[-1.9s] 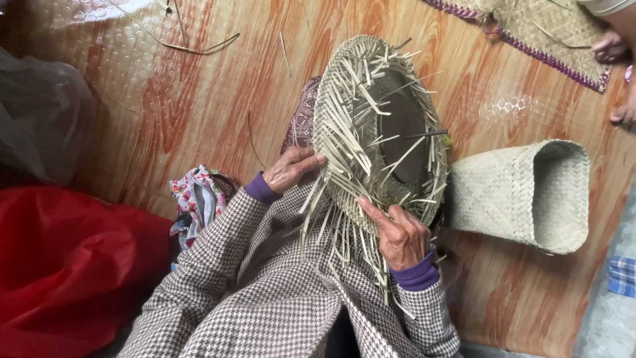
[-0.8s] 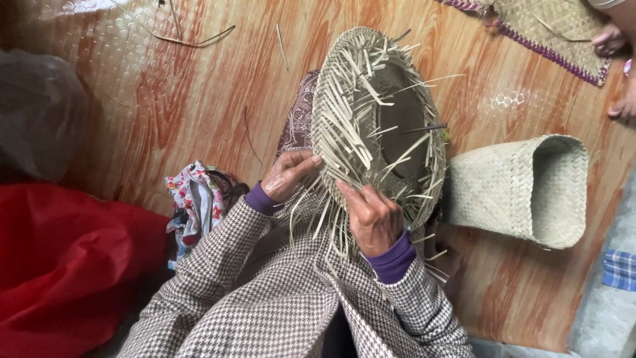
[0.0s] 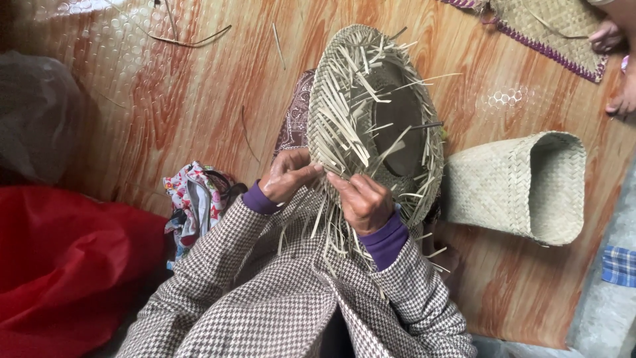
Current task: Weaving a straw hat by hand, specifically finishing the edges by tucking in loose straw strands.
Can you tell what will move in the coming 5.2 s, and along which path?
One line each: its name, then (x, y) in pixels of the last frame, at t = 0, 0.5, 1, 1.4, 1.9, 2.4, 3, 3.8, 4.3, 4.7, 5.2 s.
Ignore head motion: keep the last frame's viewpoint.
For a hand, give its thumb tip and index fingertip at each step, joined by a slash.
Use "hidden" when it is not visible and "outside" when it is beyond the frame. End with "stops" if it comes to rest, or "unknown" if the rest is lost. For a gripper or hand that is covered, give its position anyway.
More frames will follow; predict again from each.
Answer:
left hand: (327, 169)/(321, 175) (314, 167)/(315, 170) (320, 173)/(321, 174) (317, 168)/(320, 172) (319, 169)/(320, 177) (309, 168)/(316, 179) (317, 184)/(318, 185) (319, 174)/(317, 173) (322, 172)/(321, 162) (321, 175)/(318, 173) (321, 169)/(312, 162)

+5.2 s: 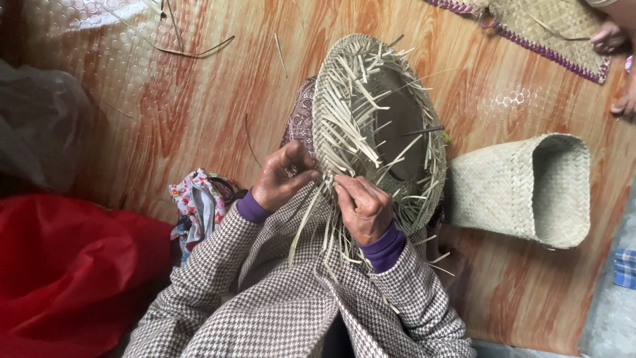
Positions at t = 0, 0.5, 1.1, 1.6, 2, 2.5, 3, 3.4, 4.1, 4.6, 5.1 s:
left hand: (322, 172)/(314, 165) (318, 157)/(317, 158) (331, 174)/(321, 182) (327, 171)/(320, 180) (319, 159)/(313, 173) (330, 174)/(322, 184) (325, 173)/(319, 184) (327, 192)/(324, 184) (257, 149)/(267, 147) (331, 177)/(324, 187) (333, 176)/(325, 186)
right hand: (340, 183)/(337, 180) (347, 189)/(336, 179) (344, 188)/(335, 179) (357, 201)/(335, 186) (376, 209)/(351, 194) (373, 209)/(351, 197) (373, 207)/(351, 196) (405, 210)/(404, 195) (359, 200)/(345, 191) (354, 195)/(339, 186) (350, 193)/(336, 184)

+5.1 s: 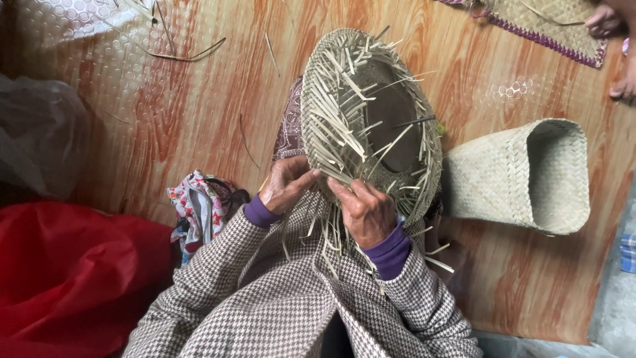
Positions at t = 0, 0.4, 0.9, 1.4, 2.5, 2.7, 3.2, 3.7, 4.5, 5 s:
left hand: (326, 174)/(319, 184) (324, 172)/(320, 180) (311, 172)/(313, 172) (315, 177)/(315, 178) (319, 178)/(319, 185) (316, 179)/(314, 184) (310, 179)/(314, 174) (313, 197)/(315, 198) (313, 179)/(311, 176) (317, 173)/(314, 164)
right hand: (345, 191)/(330, 182) (346, 184)/(331, 181) (343, 182)/(328, 177) (340, 184)/(325, 178) (335, 181)/(330, 181) stops

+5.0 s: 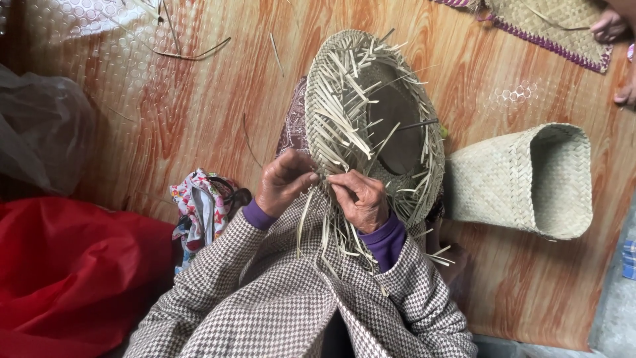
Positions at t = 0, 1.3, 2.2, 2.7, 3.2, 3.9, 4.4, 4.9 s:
left hand: (320, 172)/(318, 163) (325, 164)/(320, 175) (327, 186)/(321, 180) (326, 173)/(322, 182) (325, 187)/(319, 179) (333, 176)/(326, 184) stops
right hand: (334, 183)/(328, 181) (349, 188)/(330, 177) (382, 211)/(361, 200) (397, 211)/(381, 199) (357, 201)/(342, 195) (351, 193)/(338, 186) (349, 187)/(335, 183) (346, 187)/(336, 184)

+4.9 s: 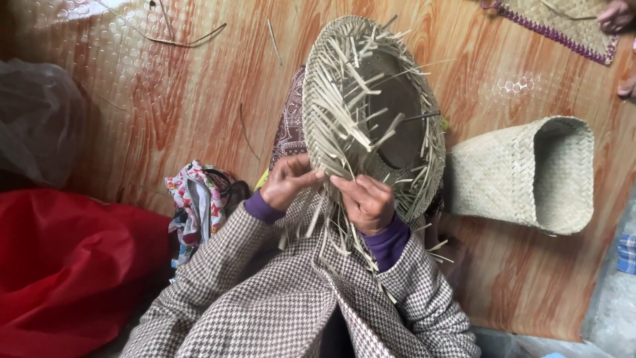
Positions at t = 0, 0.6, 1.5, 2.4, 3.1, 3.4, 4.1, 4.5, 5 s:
left hand: (327, 171)/(323, 178) (315, 177)/(317, 180) (315, 177)/(316, 175) (317, 172)/(317, 176) (316, 171)/(318, 177) (318, 172)/(319, 175) (315, 174)/(318, 182) (310, 182)/(314, 177) (297, 232)/(301, 227)
right hand: (344, 182)/(334, 179) (344, 181)/(332, 178) (343, 184)/(333, 179) (346, 184)/(333, 179) (341, 182)/(330, 177) (343, 181)/(334, 179) (332, 178)/(328, 177) stops

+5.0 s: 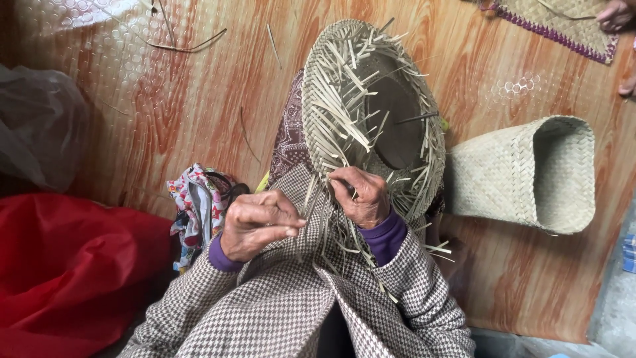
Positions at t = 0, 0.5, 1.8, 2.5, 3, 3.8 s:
left hand: (296, 233)/(300, 228) (313, 180)/(314, 178) (318, 173)/(315, 169) (317, 176)/(309, 170) (329, 182)/(321, 181) (323, 178)/(313, 179)
right hand: (333, 179)/(330, 177) (332, 181)/(327, 180) (333, 178)/(330, 176) (344, 184)/(332, 179) (341, 186)/(332, 179) (362, 195)/(336, 179)

